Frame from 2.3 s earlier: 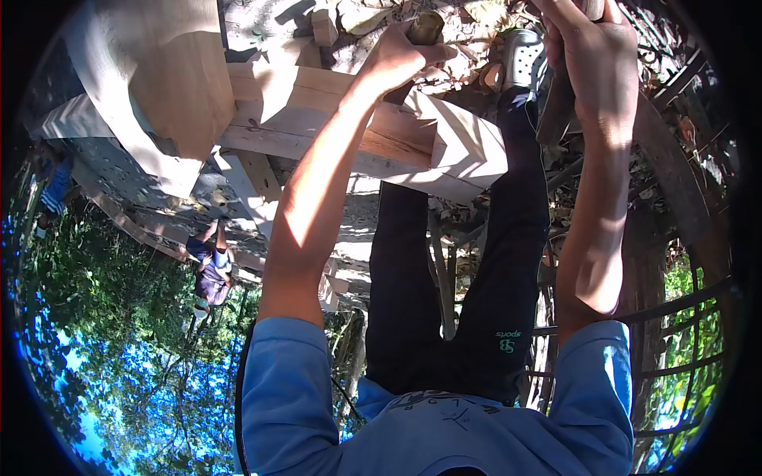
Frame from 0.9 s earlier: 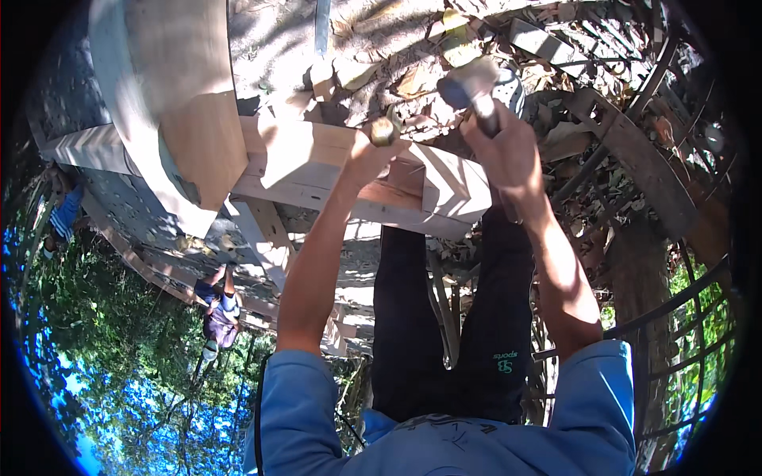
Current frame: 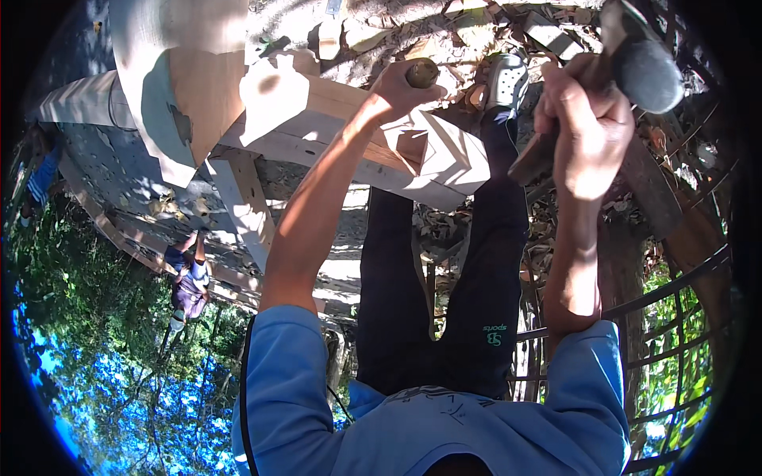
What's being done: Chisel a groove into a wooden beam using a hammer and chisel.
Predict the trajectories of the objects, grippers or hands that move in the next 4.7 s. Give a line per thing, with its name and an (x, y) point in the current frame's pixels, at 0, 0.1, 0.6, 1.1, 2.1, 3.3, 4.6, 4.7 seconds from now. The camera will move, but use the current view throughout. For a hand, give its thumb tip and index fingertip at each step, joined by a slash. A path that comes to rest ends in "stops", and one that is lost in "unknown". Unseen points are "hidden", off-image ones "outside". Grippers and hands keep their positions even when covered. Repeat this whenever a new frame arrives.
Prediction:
chisel with yellowish handle: (419, 76) (415, 78) (407, 82) (408, 80) (443, 86) (441, 82) (428, 98) (430, 96)
wooden-handled metal hammer: (601, 81) (477, 87) (450, 84) (448, 76) (552, 79) (511, 82) (465, 97) (470, 92)
left hand: (444, 93)/(430, 81) (443, 91)/(431, 75) (437, 92)/(423, 86) (436, 93)/(428, 74) (465, 107)/(455, 90) (456, 97)/(444, 94) (461, 106)/(454, 95) (460, 108)/(454, 96)
right hand: (549, 74)/(553, 82) (452, 89)/(471, 82) (440, 93)/(456, 92) (441, 94)/(452, 89) (523, 71)/(523, 79) (506, 99)/(511, 93) (474, 95)/(489, 94) (475, 98)/(489, 95)

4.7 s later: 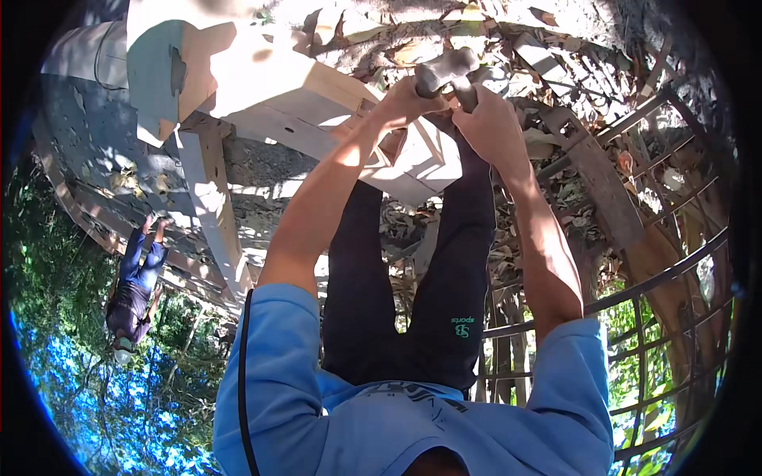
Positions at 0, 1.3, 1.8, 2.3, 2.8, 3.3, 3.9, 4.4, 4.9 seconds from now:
chisel with yellowish handle: (418, 92) (400, 74) (426, 89) (425, 89) (420, 86) (388, 74) (400, 93) stops
wooden-handled metal hammer: (462, 90) (537, 83) (612, 149) (628, 138) (638, 130) (530, 92) (449, 101) (452, 99) (440, 95)
left hand: (445, 106)/(440, 95) (427, 70)/(418, 76) (440, 106)/(435, 94) (437, 106)/(428, 100) (433, 107)/(424, 101) (415, 76)/(404, 73) (434, 105)/(427, 94) (425, 112)/(420, 99) (419, 111)/(408, 97)
right hand: (467, 95)/(479, 96) (517, 91)/(522, 101) (608, 110)/(610, 111) (585, 78)/(583, 97) (628, 67)/(625, 73) (509, 102)/(513, 113) (452, 113)/(461, 111) (455, 101)/(465, 107) (437, 108)/(449, 110)

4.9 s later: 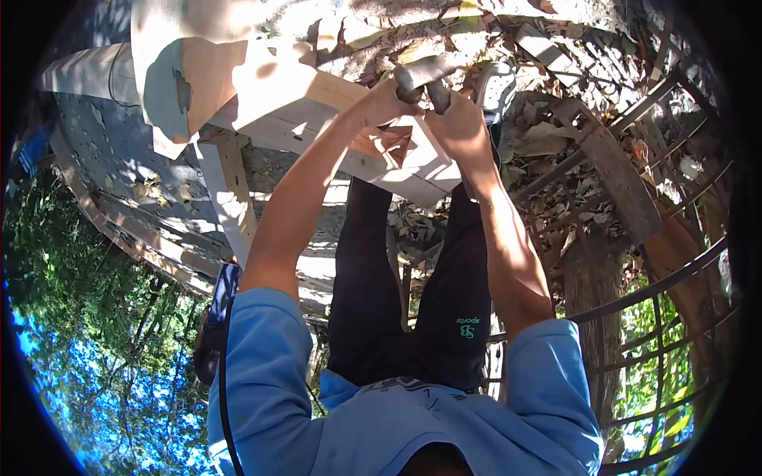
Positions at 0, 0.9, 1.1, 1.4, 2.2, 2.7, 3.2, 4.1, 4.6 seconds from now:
chisel with yellowish handle: (402, 95) (429, 92) (401, 100) (424, 85) (413, 91) (404, 101) (405, 102) (458, 123) (428, 98)
wooden-handled metal hammer: (436, 94) (638, 169) (447, 102) (625, 142) (461, 90) (439, 98) (442, 97) (573, 131) (608, 161)
left hand: (422, 112)/(411, 99) (445, 97)/(434, 87) (441, 91)/(433, 78) (438, 90)/(427, 76) (431, 94)/(423, 80) (430, 104)/(419, 89) (422, 105)/(413, 88) (459, 128)/(454, 113) (440, 104)/(430, 91)
right hand: (433, 106)/(446, 108) (642, 124)/(648, 133) (446, 107)/(456, 105) (628, 86)/(628, 104) (472, 104)/(477, 111) (465, 97)/(470, 98) (443, 115)/(448, 116) (553, 113)/(564, 118) (610, 107)/(617, 119)

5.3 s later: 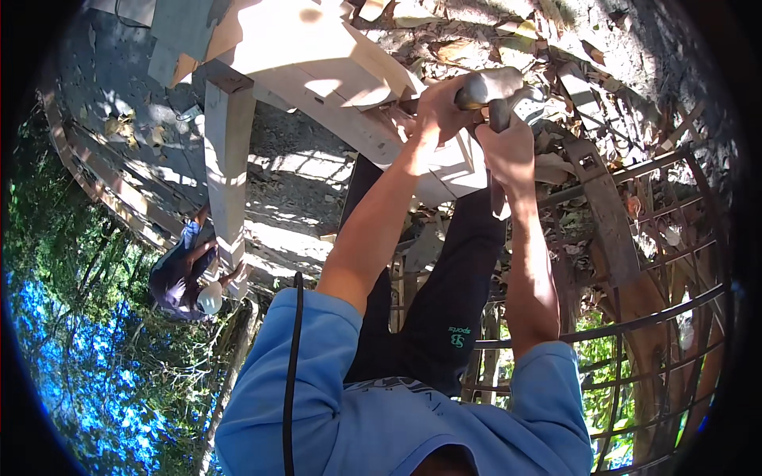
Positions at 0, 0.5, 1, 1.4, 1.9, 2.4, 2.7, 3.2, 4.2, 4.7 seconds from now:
chisel with yellowish handle: (452, 102) (448, 101) (452, 99) (452, 99) (492, 102) (458, 113) (479, 103) (478, 101) (481, 86) (471, 83)
wooden-handled metal hammer: (498, 113) (496, 112) (491, 115) (489, 113) (621, 162) (511, 128) (661, 180) (679, 185) (642, 165) (536, 98)
left hand: (481, 108)/(473, 90) (475, 106)/(470, 93) (474, 106)/(466, 92) (470, 108)/(462, 93) (515, 109)/(504, 96) (493, 119)/(484, 101) (492, 110)/(483, 96) (489, 111)/(479, 94) (501, 110)/(486, 95) (492, 108)/(478, 102)
right hand: (563, 133)/(558, 137) (518, 123)/(522, 125) (525, 112)/(527, 125) (503, 111)/(502, 115) (606, 148)/(613, 154) (536, 131)/(541, 138) (664, 132)/(663, 148) (683, 131)/(681, 145) (621, 152)/(629, 155) (531, 128)/(534, 128)

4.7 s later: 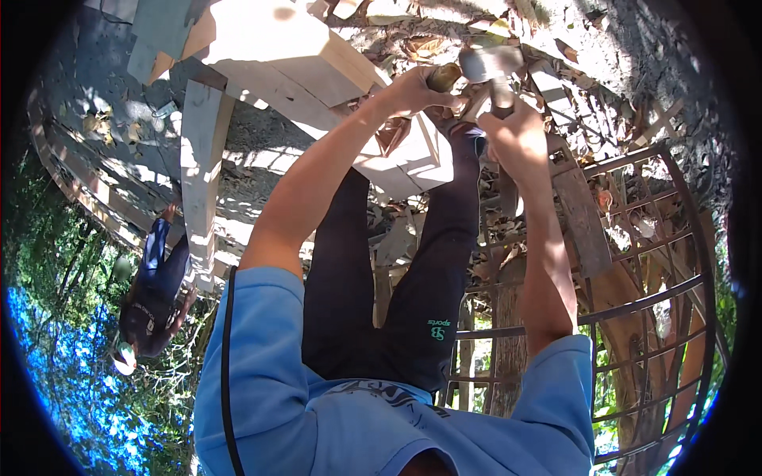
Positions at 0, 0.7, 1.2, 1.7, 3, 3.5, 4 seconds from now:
chisel with yellowish handle: (438, 80) (444, 90) (435, 96) (428, 96) (368, 65) (319, 74) (405, 84)
wooden-handled metal hammer: (500, 93) (638, 152) (648, 155) (673, 151) (533, 162) (503, 160) (510, 163)
left hand: (458, 103)/(444, 98) (458, 109)/(454, 100) (447, 117)/(435, 110) (446, 117)/(435, 107) (400, 61)/(387, 70) (329, 55)/(330, 58) (425, 78)/(409, 84)
right hand: (494, 122)/(498, 122) (620, 96)/(620, 106) (636, 105)/(633, 115) (691, 111)/(682, 111) (518, 165)/(520, 173) (486, 167)/(490, 175) (494, 172)/(498, 182)

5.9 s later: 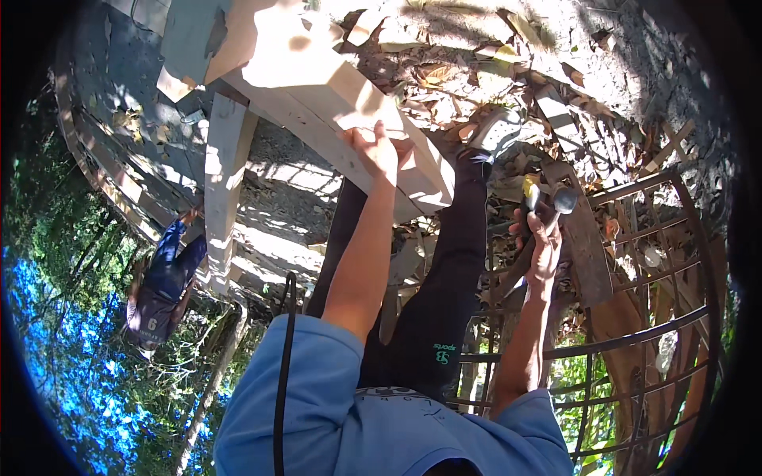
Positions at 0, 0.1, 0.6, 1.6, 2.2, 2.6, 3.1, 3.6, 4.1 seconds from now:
chisel with yellowish handle: (530, 198) (534, 200) (530, 192) (381, 221) (381, 211) (384, 200) (382, 195) (382, 202) (369, 165)
wooden-handled metal hammer: (549, 224) (553, 225) (549, 218) (454, 270) (405, 283) (397, 276) (412, 246) (402, 375) (410, 263)
left hand: (383, 120)/(376, 115) (404, 118)/(391, 114) (498, 164)/(494, 154) (397, 225)/(389, 214) (396, 217)/(388, 206) (403, 202)/(396, 194) (395, 189)/(391, 185) (399, 199)/(393, 195) (390, 174)/(380, 170)
right hand: (533, 212)/(532, 201) (536, 215)/(535, 203) (530, 214)/(528, 199) (432, 266)/(442, 260) (381, 280)/(391, 287) (378, 287)/(388, 281) (398, 253)/(412, 244) (373, 332)/(385, 339) (390, 267)/(398, 262)

